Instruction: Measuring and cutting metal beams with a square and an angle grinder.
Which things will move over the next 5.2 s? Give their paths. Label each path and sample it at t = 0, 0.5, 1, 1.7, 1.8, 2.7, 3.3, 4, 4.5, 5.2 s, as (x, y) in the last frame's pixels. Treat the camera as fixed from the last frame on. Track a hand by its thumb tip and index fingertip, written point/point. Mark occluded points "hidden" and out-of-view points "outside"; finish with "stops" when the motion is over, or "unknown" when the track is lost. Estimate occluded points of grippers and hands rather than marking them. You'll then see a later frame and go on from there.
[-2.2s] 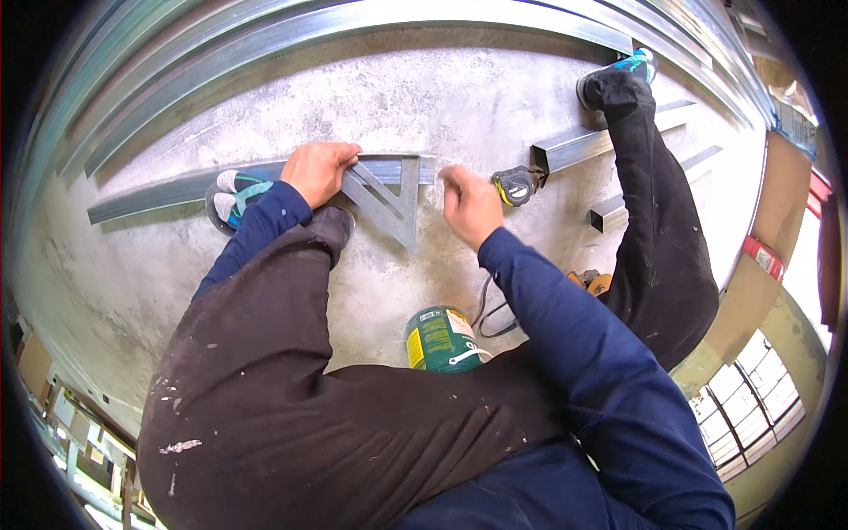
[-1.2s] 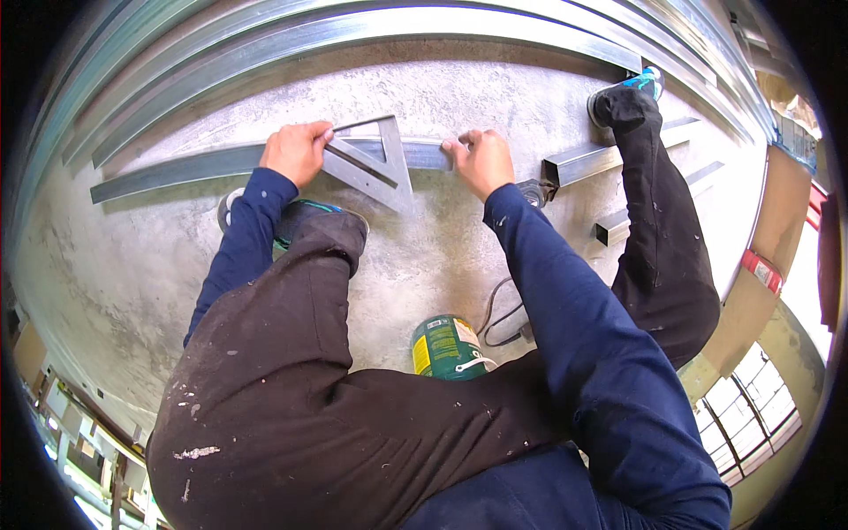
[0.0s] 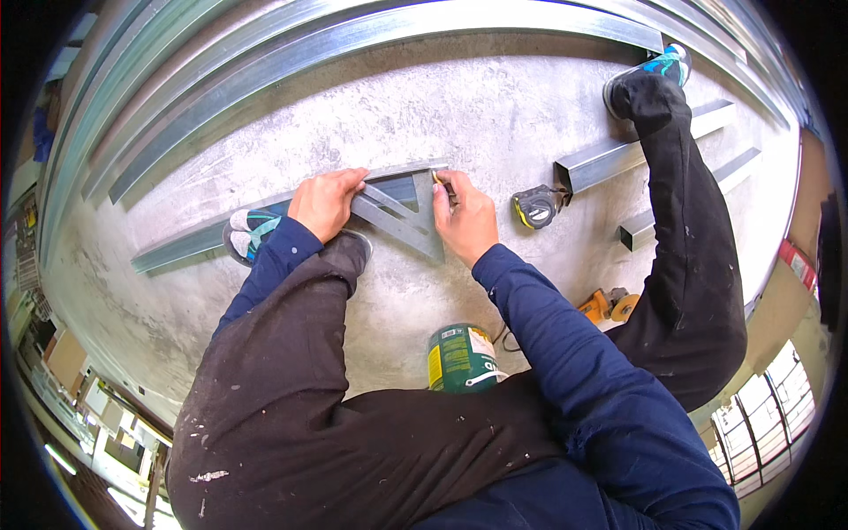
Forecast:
medium-length galvanized steel beam: (282, 208) (281, 211) (279, 213) (275, 215) (272, 217) (260, 185) (279, 210) (286, 206) stops
triangular metal speed square: (408, 208) (408, 208) (408, 208) (406, 209) (393, 210) (378, 165) (400, 235) stops
short yellow pencil: (437, 180) (440, 185) (440, 174) hidden hidden hidden hidden (439, 212) stops
left hand: (356, 185)/(365, 173) (355, 185)/(366, 175) (358, 185)/(367, 173) (352, 185)/(363, 172) (340, 187)/(351, 173) (319, 152)/(325, 143) (356, 206)/(366, 194) stops
right hand: (439, 187)/(441, 176) (442, 187)/(441, 179) (444, 181)/(443, 172) (470, 182)/(467, 170) (463, 183)/(463, 157) (448, 145)/(455, 117) (461, 211)/(456, 199) (438, 221)/(443, 212) stops

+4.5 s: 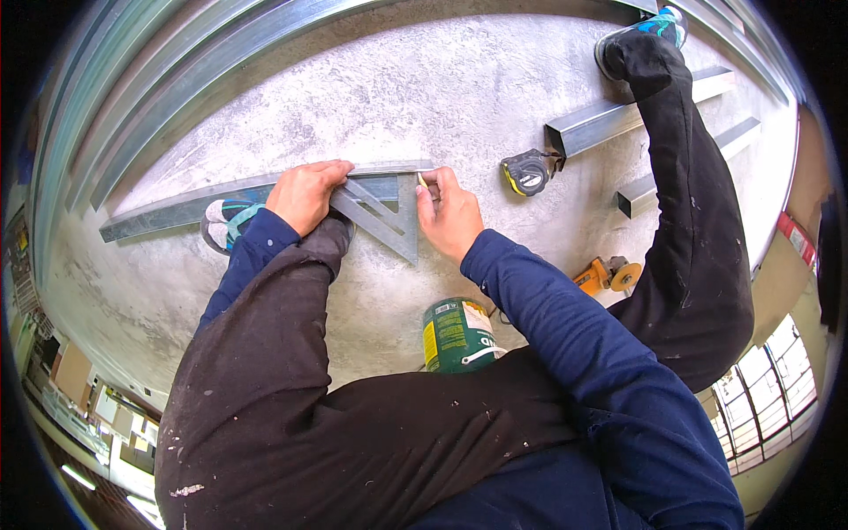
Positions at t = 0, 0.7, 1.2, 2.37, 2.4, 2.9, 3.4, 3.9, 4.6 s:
medium-length galvanized steel beam: (262, 189) (261, 190) (259, 191) (258, 192) (256, 195) (229, 206) (221, 180) (242, 174) (244, 159)
triangular metal speed square: (387, 209) (388, 208) (387, 207) (391, 205) (393, 205) (380, 191) (370, 150) (254, 131) (235, 299)
short yellow pencil: (423, 182) (427, 181) (424, 176) (437, 261) (438, 258) (457, 145) (459, 144) (461, 144) hidden
left hand: (333, 180)/(349, 165) (332, 180)/(348, 166) (324, 182)/(349, 164) (331, 180)/(349, 166) (331, 180)/(349, 165) (317, 181)/(325, 167) (293, 139)/(301, 128) (196, 183)/(191, 166) (235, 324)/(237, 320)
right hand: (421, 192)/(428, 181) (424, 189)/(429, 181) (422, 184)/(428, 177) (434, 251)/(432, 245) (439, 259)/(435, 254) (448, 198)/(446, 157) (438, 146)/(448, 115) (428, 157)/(443, 151) (451, 132)/(454, 125)

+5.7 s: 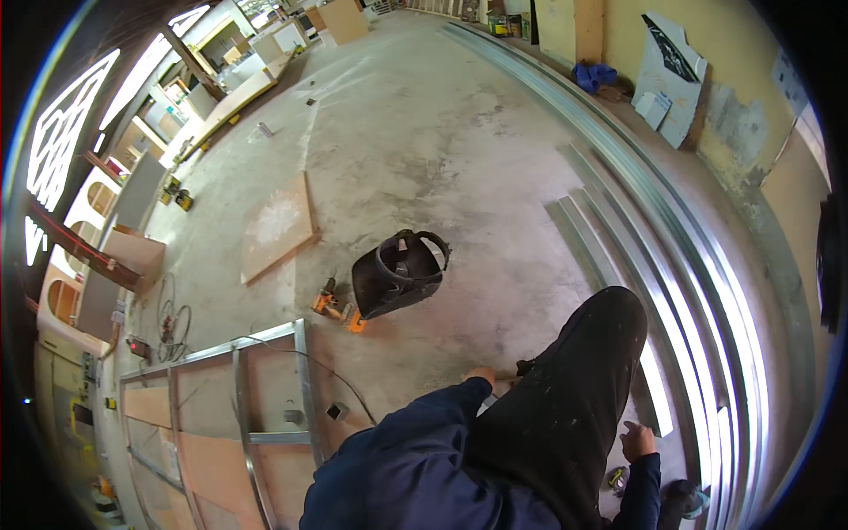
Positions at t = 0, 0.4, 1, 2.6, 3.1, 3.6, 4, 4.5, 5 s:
left hand: (489, 382)/(490, 375) (496, 360)/(493, 347) outside outside outside (530, 525)/(547, 510) (379, 276)/(377, 277) (389, 276)/(385, 272) (363, 226)/(362, 220)
right hand: (623, 435)/(627, 424) (690, 474)/(691, 459) unknown

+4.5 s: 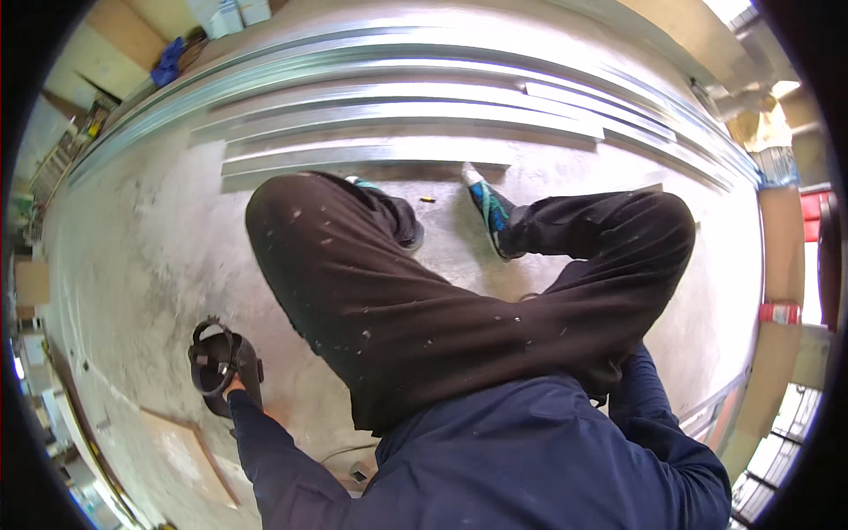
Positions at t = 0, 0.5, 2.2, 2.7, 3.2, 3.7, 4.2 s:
medium-length galvanized steel beam: (364, 152) (364, 152) (364, 152) (364, 152) (364, 152) (364, 152) (385, 160)
left hand: (238, 375)/(235, 377) (170, 401)/(167, 398) (601, 527)/outside outside outside/(604, 522) (455, 180)/(457, 148) (392, 181)/(390, 150)
right hand: (617, 281)/(620, 289) (715, 123)/(708, 115) unknown

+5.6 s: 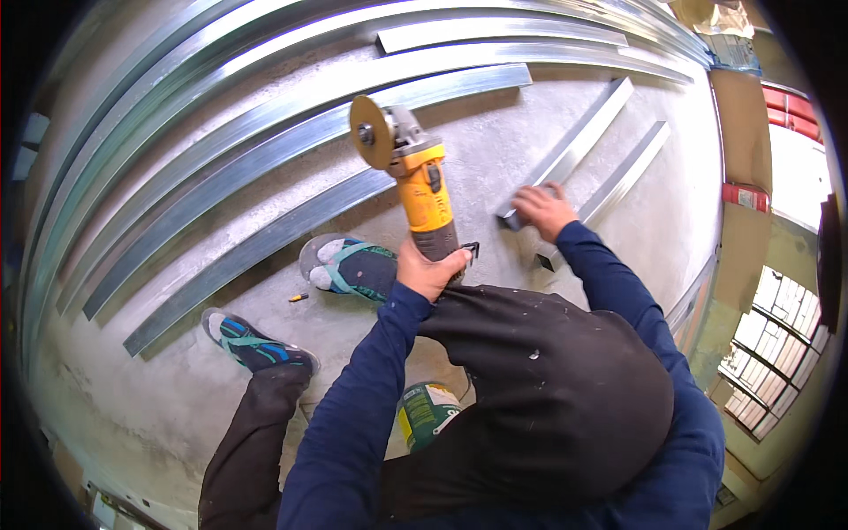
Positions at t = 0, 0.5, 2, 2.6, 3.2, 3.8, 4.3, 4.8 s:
medium-length galvanized steel beam: (258, 244) (258, 244) (287, 242) (280, 244) (279, 242) (283, 241) (289, 240) (292, 238)
yellow angle grinder: (420, 185) (480, 181) (519, 201) (513, 188) (512, 188) (507, 183) stops
short square steel tube: (576, 143) (595, 133) stops
left hand: (465, 251)/(453, 242) (494, 264)/(484, 235) (265, 281)/(252, 248) (268, 275)/(257, 247) (267, 277)/(256, 247) (269, 275)/(256, 247) (270, 271)/(256, 246) (266, 277)/(255, 246)
right hand: (536, 220)/(516, 202) (513, 180)/(474, 177) (503, 201)/(507, 167) (491, 185)/(496, 154) (491, 187)/(496, 157) (483, 181)/(494, 152) stops

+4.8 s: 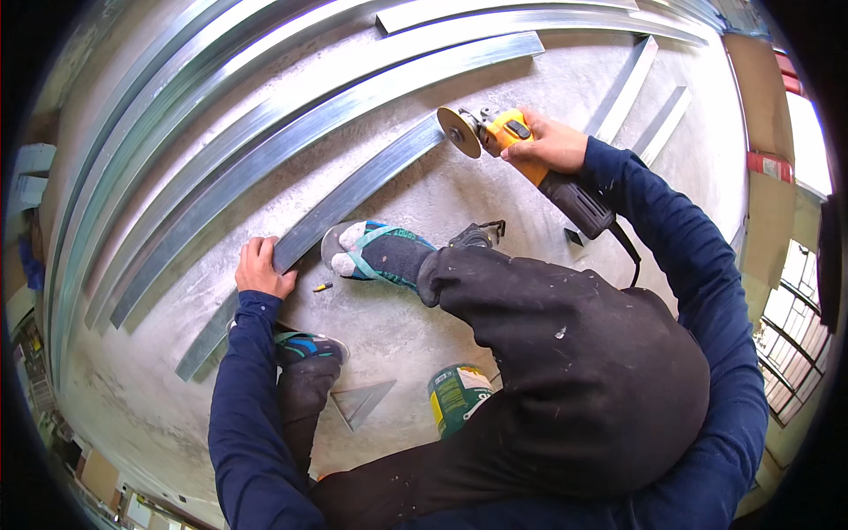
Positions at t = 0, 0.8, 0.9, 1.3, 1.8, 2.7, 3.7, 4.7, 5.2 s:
right hand: (507, 153)/(512, 122) (501, 158)/(510, 123) (500, 160)/(511, 126) (494, 152)/(505, 119) (495, 149)/(503, 116) (496, 148)/(504, 119) (493, 142)/(502, 109) (511, 141)/(514, 108) (510, 168)/(514, 134)

